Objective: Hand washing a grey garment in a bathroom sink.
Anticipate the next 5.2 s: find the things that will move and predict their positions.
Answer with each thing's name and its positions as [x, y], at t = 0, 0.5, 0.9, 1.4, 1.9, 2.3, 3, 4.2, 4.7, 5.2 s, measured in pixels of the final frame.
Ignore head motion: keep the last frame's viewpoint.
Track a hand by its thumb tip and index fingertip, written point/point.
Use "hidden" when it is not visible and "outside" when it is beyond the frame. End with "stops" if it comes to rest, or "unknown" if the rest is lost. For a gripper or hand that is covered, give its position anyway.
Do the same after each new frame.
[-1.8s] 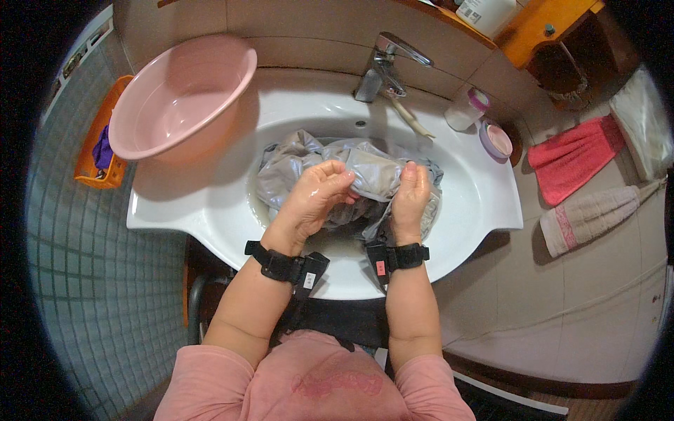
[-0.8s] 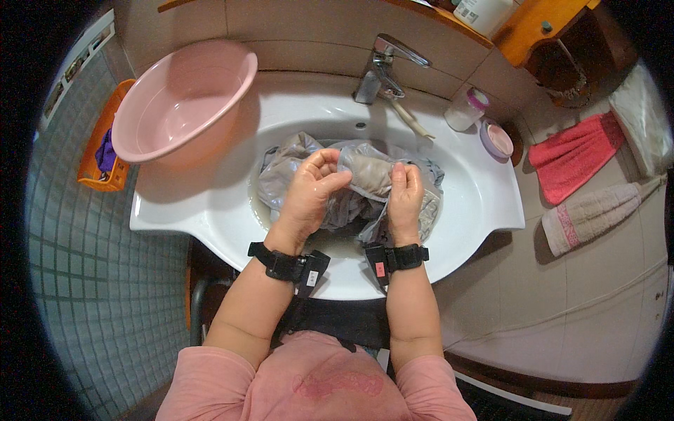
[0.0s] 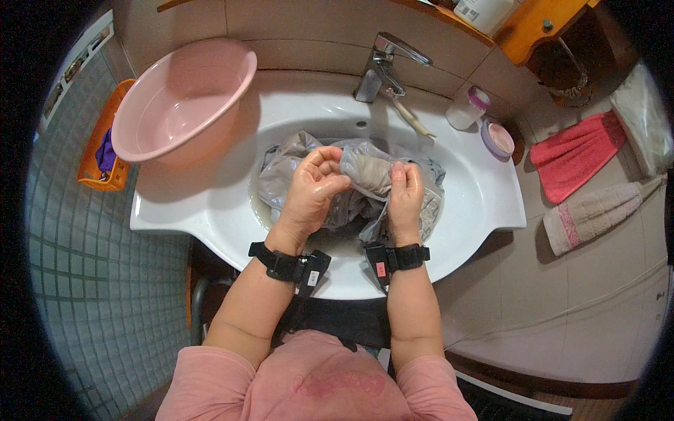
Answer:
wet grey garment: [358, 183] [356, 169] [358, 168] [362, 169] [364, 170] [367, 170] [360, 178] [365, 188] [361, 184] [345, 189]
left hand: [349, 175]/[344, 152] [353, 173]/[355, 166] [353, 173]/[357, 170] [359, 177]/[361, 176] [357, 174]/[361, 173] [364, 184]/[363, 177] [351, 171]/[350, 164] [361, 178]/[365, 177] [366, 186]/[367, 178] [310, 138]/[310, 132]
right hand: [396, 162]/[393, 174] [362, 182]/[372, 177] [369, 182]/[378, 175] [373, 185]/[376, 183] [372, 183]/[377, 180] [374, 186]/[374, 185] [363, 190]/[374, 176] [385, 179]/[378, 188] [380, 182]/[374, 191] [377, 197]/[386, 170]

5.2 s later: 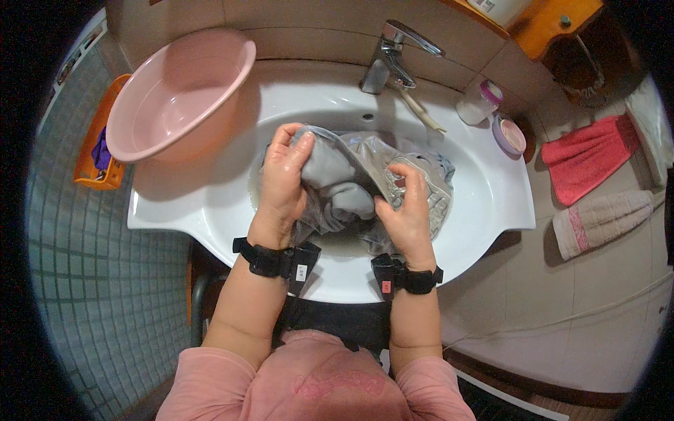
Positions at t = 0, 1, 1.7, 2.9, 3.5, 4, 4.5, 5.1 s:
wet grey garment: [350, 187] [354, 175] [347, 180] [355, 182] [360, 165] [341, 156] [353, 163] [345, 163]
left hand: [313, 134]/[313, 127] [352, 183]/[338, 131] [337, 150]/[360, 160] [280, 122]/[284, 124] [354, 174]/[341, 142] [376, 174]/[378, 174] [334, 139]/[335, 132] [350, 155]/[369, 165]
right hand: [383, 195]/[393, 168] [380, 182]/[386, 179] [348, 154]/[354, 155] [400, 188]/[399, 174] [409, 134]/[411, 115] [376, 166]/[406, 123] [415, 177]/[417, 158] [353, 169]/[361, 166]

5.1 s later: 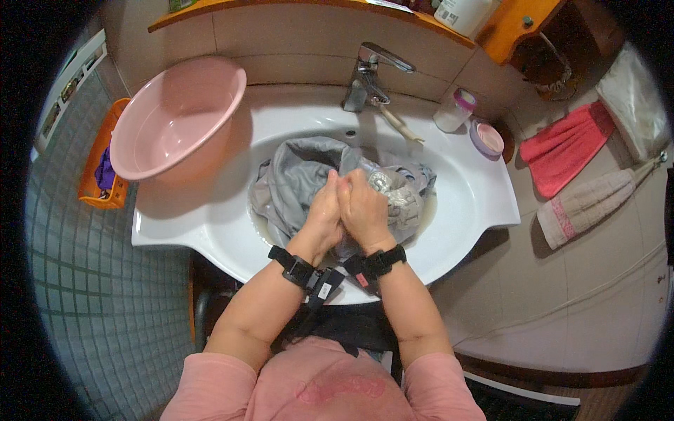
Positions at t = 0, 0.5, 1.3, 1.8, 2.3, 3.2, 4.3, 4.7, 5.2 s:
wet grey garment: [332, 177] [331, 177] [339, 178] [344, 178] [329, 174] [347, 183] [340, 179] [340, 182] [332, 176]
left hand: [335, 170]/[353, 177] [336, 171]/[350, 180] [359, 181]/[362, 173] [324, 146]/[330, 137] [343, 171]/[342, 169] [359, 190]/[348, 148] [341, 168]/[352, 169] [365, 218]/[355, 175] [331, 164]/[345, 166]
right hand: [339, 181]/[346, 178] [339, 182]/[346, 190] [386, 197]/[411, 182] [376, 188]/[381, 180] [351, 177]/[355, 184] [416, 199]/[408, 177] [354, 174]/[363, 182] [408, 162]/[402, 171] [340, 183]/[345, 181]

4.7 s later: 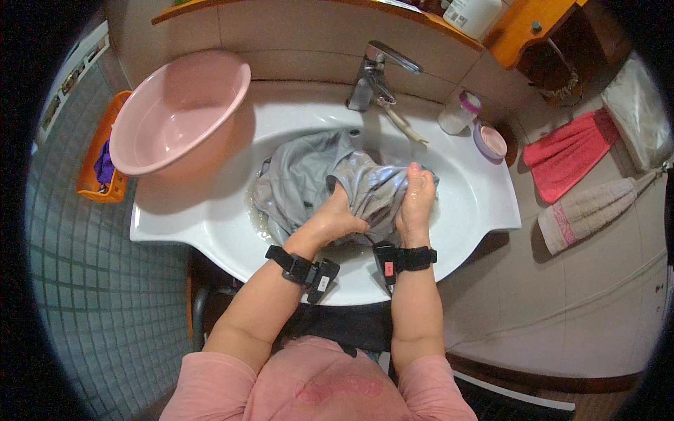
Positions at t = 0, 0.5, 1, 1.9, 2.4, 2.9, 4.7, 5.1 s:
wet grey garment: [343, 181] [337, 175] [341, 176] [351, 186] [356, 178] [379, 138] [349, 188] [381, 168]
left hand: [368, 219]/[359, 175] [335, 163]/[349, 165] [335, 167]/[356, 176] [329, 154]/[350, 160] [346, 139]/[369, 148] [349, 53]/[380, 64] [314, 171]/[316, 143] [312, 75]/[317, 68]
right hand: [413, 163]/[407, 172] [344, 183]/[349, 181] [337, 190]/[347, 183] [376, 176]/[391, 175] [365, 210]/[382, 205] [446, 152]/[438, 133] [465, 159]/[458, 155] [527, 104]/[522, 99]

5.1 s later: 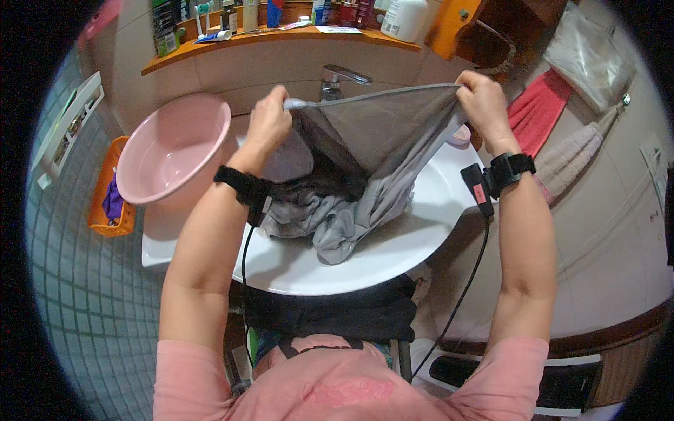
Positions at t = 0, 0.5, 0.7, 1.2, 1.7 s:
wet grey garment: [348, 168] [354, 166] [345, 184] [335, 204] [327, 201]
left hand: [280, 103]/[283, 97] [277, 91]/[277, 86] [288, 131]/[289, 119] [330, 163]/[326, 162] [314, 170]/[321, 170]
right hand: [461, 83]/[458, 81] [466, 83]/[459, 77] [440, 112]/[437, 109] [355, 186]/[353, 161] [329, 184]/[340, 174]

